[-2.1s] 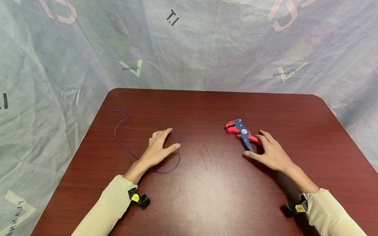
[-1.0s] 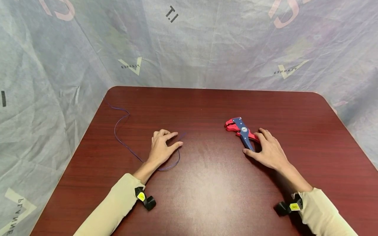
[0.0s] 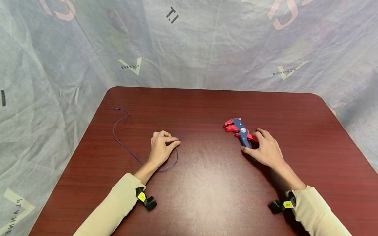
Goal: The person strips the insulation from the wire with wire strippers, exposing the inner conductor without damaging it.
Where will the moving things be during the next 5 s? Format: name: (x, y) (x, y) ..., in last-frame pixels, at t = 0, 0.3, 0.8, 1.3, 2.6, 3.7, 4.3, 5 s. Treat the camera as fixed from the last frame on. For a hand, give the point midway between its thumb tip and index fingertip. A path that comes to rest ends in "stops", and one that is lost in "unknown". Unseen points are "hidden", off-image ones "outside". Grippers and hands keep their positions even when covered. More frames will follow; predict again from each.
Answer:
thin purple wire: (132, 153) (131, 153) (131, 154) (131, 153) (130, 152) (132, 146) (133, 145) (139, 144)
red and blue wire stripper: (243, 132) (244, 132) (245, 132) (247, 133) (239, 127) (218, 127) (213, 129) (209, 133)
left hand: (180, 141) (179, 141) (180, 141) (179, 141) (178, 132) (179, 122) (181, 120) (186, 123)
right hand: (249, 142) (248, 142) (245, 145) (251, 147) (233, 138) (214, 147) (207, 148) (203, 150)

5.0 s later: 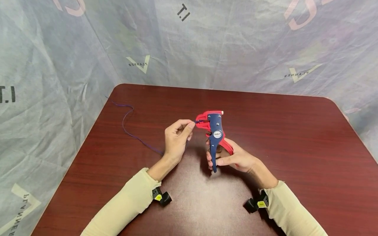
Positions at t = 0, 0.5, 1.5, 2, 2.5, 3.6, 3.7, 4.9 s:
left hand: (194, 125) (194, 126) (195, 130) stops
right hand: (211, 153) (211, 154) (213, 158) (213, 160) (213, 163) (211, 168) (211, 168) (214, 165)

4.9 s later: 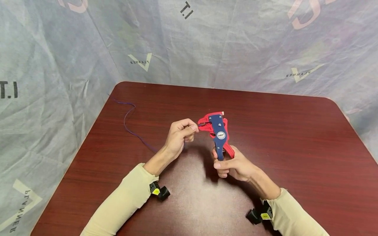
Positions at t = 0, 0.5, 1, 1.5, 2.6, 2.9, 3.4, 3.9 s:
thin purple wire: (144, 142) (133, 144) (135, 144) stops
red and blue wire stripper: (221, 136) (241, 127) (235, 132) (239, 133) (238, 137) stops
left hand: (197, 130) (186, 127) (188, 127) (191, 127) (190, 127) (191, 129) stops
right hand: (216, 164) (229, 153) (229, 157) (232, 156) (236, 153) stops

